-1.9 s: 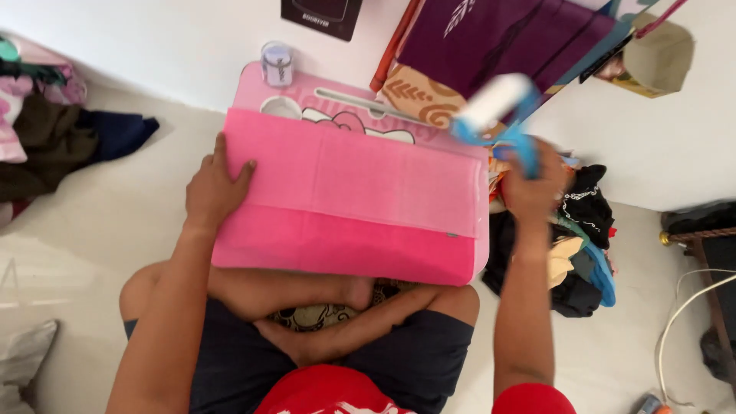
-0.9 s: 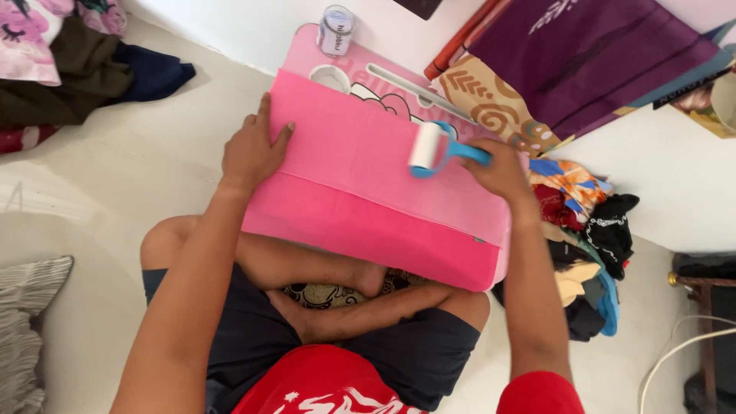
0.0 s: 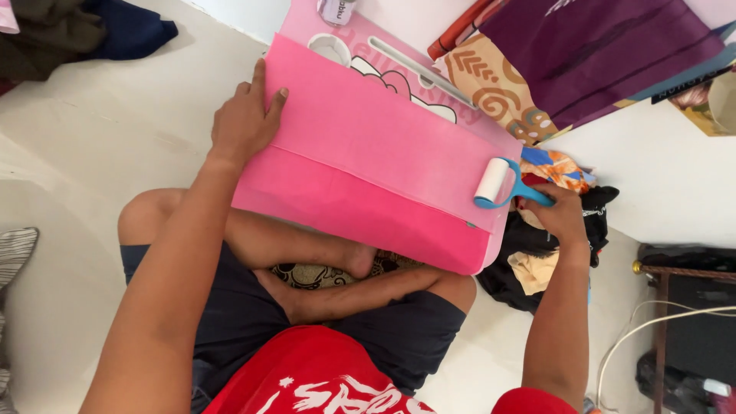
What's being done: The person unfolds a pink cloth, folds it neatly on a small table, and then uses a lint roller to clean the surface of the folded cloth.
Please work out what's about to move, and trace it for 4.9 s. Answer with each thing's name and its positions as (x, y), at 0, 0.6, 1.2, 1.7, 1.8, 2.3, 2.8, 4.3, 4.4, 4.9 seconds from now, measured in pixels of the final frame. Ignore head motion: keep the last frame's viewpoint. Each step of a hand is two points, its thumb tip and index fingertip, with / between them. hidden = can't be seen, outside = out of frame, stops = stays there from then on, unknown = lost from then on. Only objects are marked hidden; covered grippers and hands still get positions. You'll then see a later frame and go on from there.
blue lint roller: (506, 185) (331, 112) (504, 198) (343, 124) (315, 114) (364, 73) (448, 129) (508, 199) (493, 185) (333, 121)
left hand: (280, 91)/(257, 60) (271, 86)/(255, 61) (287, 90)/(255, 55) (394, 217)/(391, 181) (393, 217)/(390, 181) (317, 142)/(326, 116) (319, 107)/(299, 69) (304, 88)/(287, 54) (303, 87)/(286, 54) (298, 86)/(282, 54)
right hand: (523, 203)/(528, 188) (364, 133)/(361, 115) (520, 217)/(528, 204) (373, 140)/(368, 117) (345, 134)/(339, 111) (385, 98)/(383, 77) (472, 149)/(472, 130) (519, 215)/(529, 197) (507, 204)/(514, 183) (365, 143)/(359, 114)

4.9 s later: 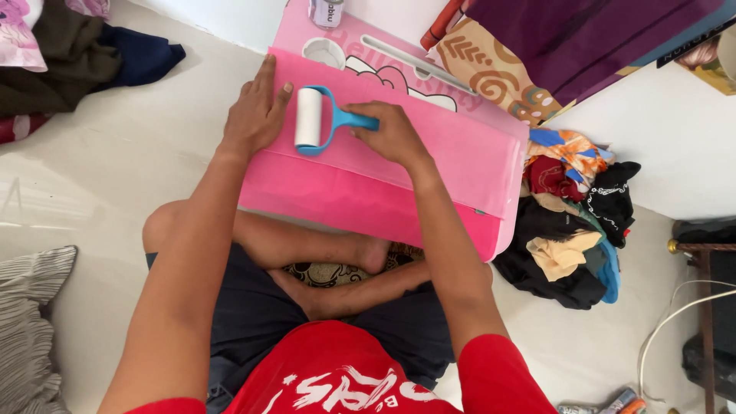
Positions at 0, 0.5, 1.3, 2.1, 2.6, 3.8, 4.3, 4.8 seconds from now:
blue lint roller: (324, 118) (504, 183) (294, 100) (343, 86) (466, 141) (426, 142) (512, 173) outside
left hand: (287, 88)/(271, 60) (287, 89)/(270, 57) (241, 104)/(255, 108) (294, 83)/(290, 52) (288, 93)/(281, 63) (287, 80)/(282, 56) (299, 85)/(291, 59) (305, 86)/(295, 63)
right hand: (358, 138)/(349, 109) (518, 201)/(524, 179) (322, 122)/(315, 97) (370, 103)/(364, 75) (492, 154)/(492, 136) (462, 155)/(456, 138) (544, 204)/(554, 186) outside

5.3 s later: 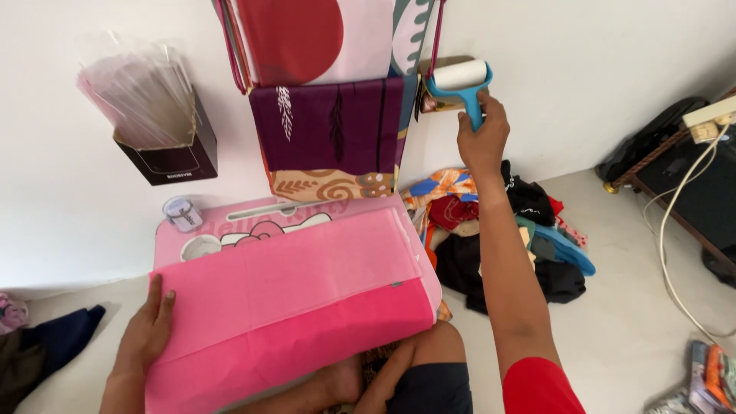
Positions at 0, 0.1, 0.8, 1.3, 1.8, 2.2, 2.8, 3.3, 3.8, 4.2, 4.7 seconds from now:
pink cloth: (287, 305) (287, 305) (287, 305) (282, 305) (283, 311) (268, 315) (273, 316) (269, 306) (278, 301) stops
blue lint roller: (463, 87) (462, 86) (458, 150) stops
left hand: (170, 294)/(159, 279) (169, 291)/(158, 277) (95, 385)/(96, 365) (177, 413)/(148, 390) outside outside outside outside/(113, 406) (152, 352)/(139, 357) (151, 348)/(143, 350) (135, 331)/(138, 334)
right hand: (464, 116)/(478, 97) (463, 115)/(475, 96) (430, 288)/(455, 273) (404, 338)/(432, 293) (424, 337)/(438, 298) (413, 338)/(417, 310) (413, 341)/(416, 322) (414, 324)/(420, 306) (285, 373)/(280, 350) (198, 409)/(194, 373) (230, 311)/(215, 317)

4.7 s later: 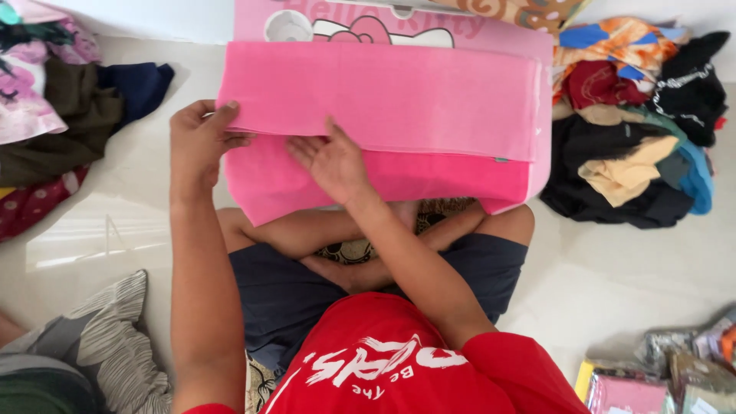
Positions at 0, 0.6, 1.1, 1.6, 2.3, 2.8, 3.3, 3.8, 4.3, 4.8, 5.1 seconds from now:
pink cloth: (382, 127) (369, 129) (369, 137) (369, 126) (367, 122) (367, 125) (366, 116) stops
left hand: (229, 103)/(230, 107) (225, 115)/(228, 119) (224, 118)/(227, 118) (221, 107)/(216, 105) (214, 55)/(214, 45) (281, 55)/(279, 33) (394, 37)/(395, 32) (393, 25)/(389, 24) (401, 70)/(389, 35) (333, 84)/(302, 39) (249, 186)/(175, 163)
right hand: (331, 116)/(309, 116) (526, 129)/(514, 118) (545, 94)/(536, 79) (539, 98)/(539, 77) (520, 64)/(529, 38) (524, 78)/(526, 51) (521, 92)/(523, 65) (527, 100)/(532, 67) (489, 75)/(500, 40) (534, 95)/(562, 73) (501, 193)/(559, 176)

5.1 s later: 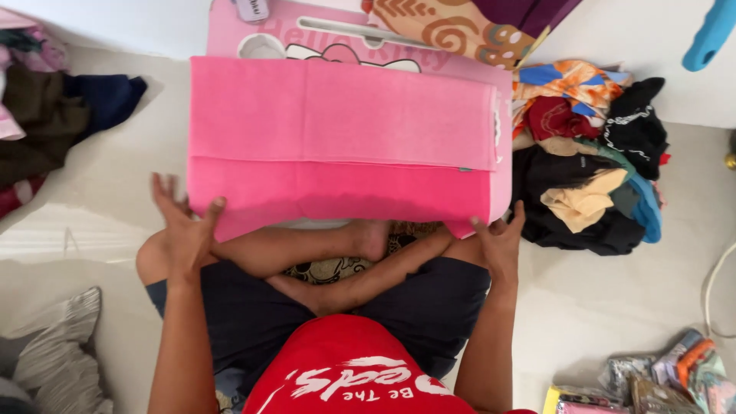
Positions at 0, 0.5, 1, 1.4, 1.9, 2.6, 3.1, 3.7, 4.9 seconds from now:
pink cloth: (343, 146) (348, 162) (346, 161) (346, 158) (344, 142) (343, 119) (345, 119) (351, 127) (352, 146)
left hand: (228, 202)/(153, 177) (210, 246)/(176, 216) (187, 254)/(181, 231) (189, 247)/(189, 230) (156, 157)/(149, 134) (193, 46)/(193, 48) (209, 83)/(183, 66) (202, 150)/(190, 129) (207, 78)/(206, 78)
right hand: (473, 218)/(525, 203) (488, 246)/(525, 216) (490, 259)/(497, 241) (487, 257)/(491, 238) (524, 196)/(525, 182) (496, 92)/(499, 107) (482, 107)/(498, 97) (495, 162)/(503, 144) (488, 119)/(491, 116)

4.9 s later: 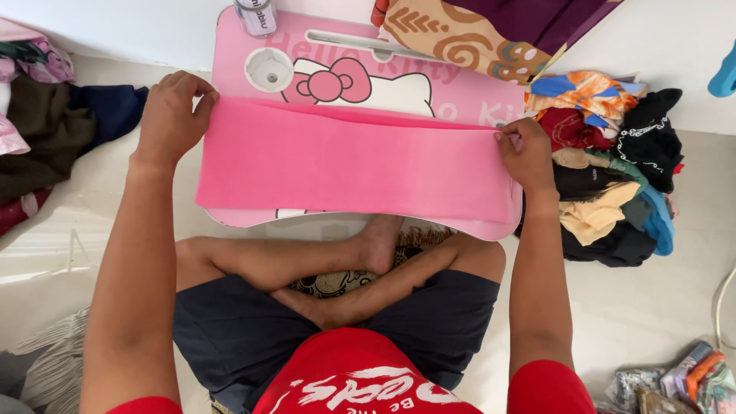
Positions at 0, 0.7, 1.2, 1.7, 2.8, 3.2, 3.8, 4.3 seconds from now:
pink cloth: (359, 161) (358, 156) (356, 160) (355, 161) (351, 138) (342, 213) (368, 88) (357, 136)
left hand: (210, 97)/(209, 98) (206, 95)/(206, 91) (208, 104)/(211, 99) (214, 103)/(216, 98) (112, 89)/(119, 77) (16, 138)/(22, 129) (153, 129)/(156, 124) (203, 174)/(204, 170)
right hand: (501, 138)/(505, 135) (510, 137)/(513, 132) (497, 137)/(500, 134) (501, 135)/(503, 130) (572, 158)/(583, 151) (621, 213)/(639, 201) (549, 171)/(560, 168) (496, 195)/(499, 192)

